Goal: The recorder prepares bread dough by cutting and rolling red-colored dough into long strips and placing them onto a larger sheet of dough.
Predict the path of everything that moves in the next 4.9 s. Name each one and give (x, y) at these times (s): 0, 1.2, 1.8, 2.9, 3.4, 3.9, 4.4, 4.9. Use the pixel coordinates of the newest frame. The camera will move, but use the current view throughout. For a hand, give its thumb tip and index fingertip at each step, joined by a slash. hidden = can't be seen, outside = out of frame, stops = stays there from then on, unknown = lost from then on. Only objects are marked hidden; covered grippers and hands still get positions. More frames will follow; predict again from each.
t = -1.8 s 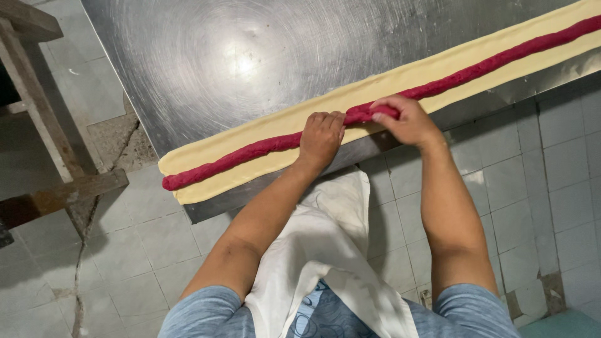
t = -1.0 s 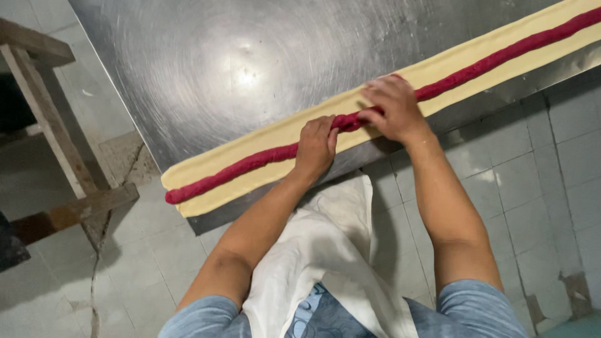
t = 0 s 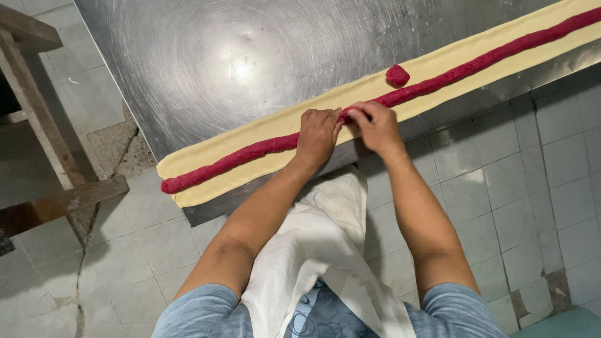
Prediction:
short piece of red dough: (397, 76) (397, 76) (397, 76) (397, 76) (341, 122) (385, 133) (437, 146) (529, 111)
long red dough rope: (394, 98) (397, 99) (371, 96) (341, 89) stops
left hand: (342, 124)/(339, 108) (332, 142)/(321, 118) (276, 155)/(258, 132) (340, 123)/(341, 106) (322, 144)/(322, 138) (376, 149)/(373, 132) (430, 128)/(431, 105) (526, 80)/(531, 93)
right hand: (355, 108)/(356, 104) (349, 133)/(347, 111) (344, 115)/(339, 95) (386, 122)/(401, 104) (337, 124)/(339, 118) (387, 176)/(392, 150) (471, 138)/(449, 117) (585, 99)/(562, 82)

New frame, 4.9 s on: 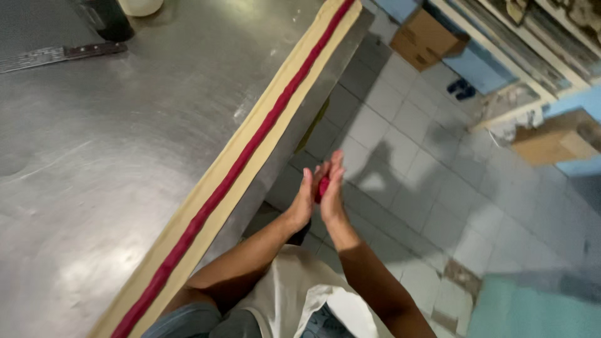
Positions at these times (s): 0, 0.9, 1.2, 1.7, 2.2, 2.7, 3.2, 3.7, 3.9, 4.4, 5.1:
short piece of red dough: (322, 189) (286, 131) (207, 145) (166, 149) (221, 133) (236, 105) (166, 97) (229, 121) (189, 148) (139, 204) (142, 201)
left hand: (304, 171)/(324, 165) (287, 129)/(288, 119) (200, 143)/(198, 144) (180, 253)/(174, 248) (202, 190)/(188, 181) (226, 123)/(217, 108) (178, 229)/(153, 232) (227, 131)/(218, 121) (187, 168)/(181, 157) (164, 212)/(139, 204) (136, 204)/(111, 198)
right hand: (346, 172)/(337, 153) (287, 96)/(281, 83) (222, 149)/(203, 132) (161, 161)/(155, 126) (231, 141)/(216, 119) (249, 100)/(238, 88) (132, 84)/(127, 40) (235, 113)/(227, 106) (203, 139)/(194, 132) (152, 206)/(140, 185) (127, 200)/(107, 178)

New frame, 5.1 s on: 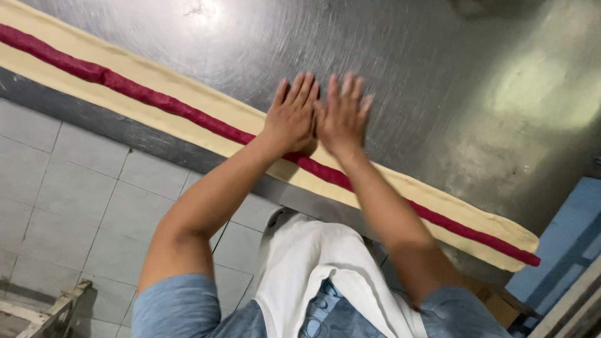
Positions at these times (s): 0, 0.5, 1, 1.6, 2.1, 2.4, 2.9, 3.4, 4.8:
short piece of red dough: (328, 124) (331, 126) (328, 124) (337, 123) (317, 98) (323, 122) (333, 85) (335, 122) (383, 101)
left hand: (315, 112)/(314, 83) (315, 133)/(319, 101) (298, 126)/(297, 89) (325, 139)/(326, 105) (313, 76)/(306, 41) (286, 123)/(281, 85) (292, 83)/(298, 54) (277, 100)/(290, 95) (328, 169)/(333, 141)
right hand: (319, 104)/(338, 77) (344, 142)/(356, 114) (344, 140)/(370, 112) (359, 124)/(393, 96) (319, 89)/(348, 63) (329, 137)/(354, 104) (339, 109)/(356, 74) (359, 136)/(359, 128) (347, 158)/(346, 142)

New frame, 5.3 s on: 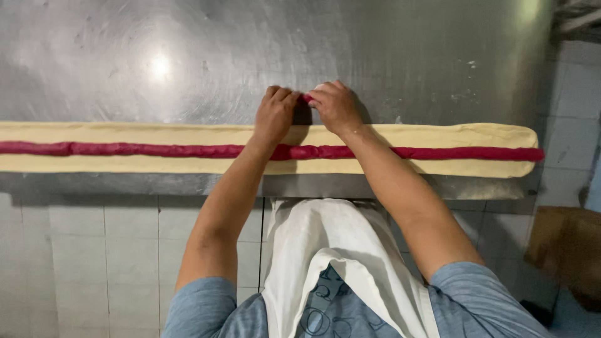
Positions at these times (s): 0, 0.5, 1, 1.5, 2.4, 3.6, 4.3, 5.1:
short piece of red dough: (306, 98) (352, 148) hidden hidden hidden hidden hidden hidden
long red dough rope: (235, 151) (235, 151) (256, 154) (257, 150) (240, 148) (258, 149) (254, 143) (214, 164)
left hand: (294, 104)/(297, 86) (330, 158)/(342, 143) (327, 166)/(332, 143) (323, 149)/(322, 135) (333, 168)/(337, 139) (336, 168)/(327, 140) (359, 158)/(350, 133) (382, 167)/(382, 140)
right hand: (309, 103)/(309, 93) (360, 151)/(361, 142) (349, 152)/(346, 139) (347, 153)/(354, 136) (343, 160)/(346, 137) (340, 167)/(346, 136) (419, 148)/(438, 124) (391, 149)/(384, 133)

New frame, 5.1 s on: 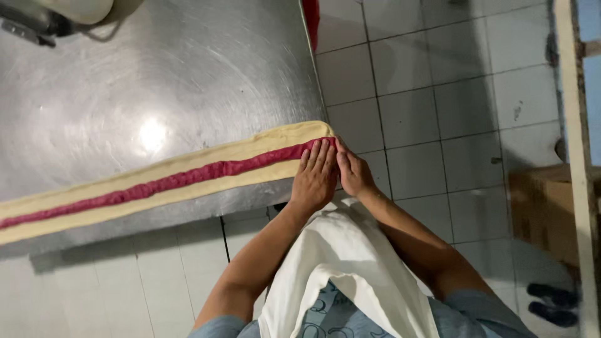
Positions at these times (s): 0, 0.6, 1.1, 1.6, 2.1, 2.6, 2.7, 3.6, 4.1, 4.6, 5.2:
long red dough rope: (174, 181) (154, 184) stops
left hand: (334, 170)/(331, 144) (307, 184)/(296, 157) (305, 174)/(296, 149) (323, 178)/(314, 150) (317, 179)/(309, 152) (319, 183)/(312, 155) (318, 184)/(312, 155) (286, 184)/(275, 158) (289, 177)/(279, 154) (283, 184)/(272, 159) (276, 180)/(257, 156)
right hand: (342, 152)/(338, 136) (311, 183)/(312, 153) (315, 179)/(310, 152) (330, 164)/(335, 141) (332, 158)/(340, 136) (330, 162)/(324, 146) (330, 164)/(325, 148) (290, 181)/(292, 155) (292, 177)/(289, 153) (281, 179)/(276, 152) (274, 178)/(265, 152)

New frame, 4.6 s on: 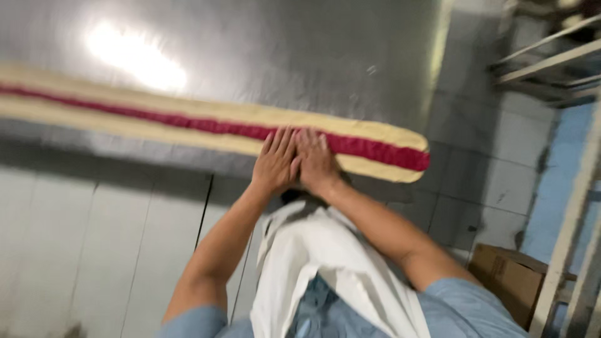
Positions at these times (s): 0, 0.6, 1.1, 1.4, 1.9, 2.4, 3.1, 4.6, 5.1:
left hand: (300, 163)/(294, 138) (297, 157)/(282, 131) (294, 150)/(284, 124) (295, 155)/(284, 130) (286, 154)/(274, 128) (290, 149)/(280, 125) (298, 142)/(289, 118) (305, 151)/(294, 127) (289, 155)/(284, 131)
right hand: (299, 158)/(301, 131) (291, 156)/(290, 129) (290, 153)/(295, 128) (292, 155)/(299, 130) (283, 155)/(286, 127) (293, 149)/(295, 121) (293, 150)/(301, 123) (292, 161)/(302, 132) (285, 161)/(292, 133)

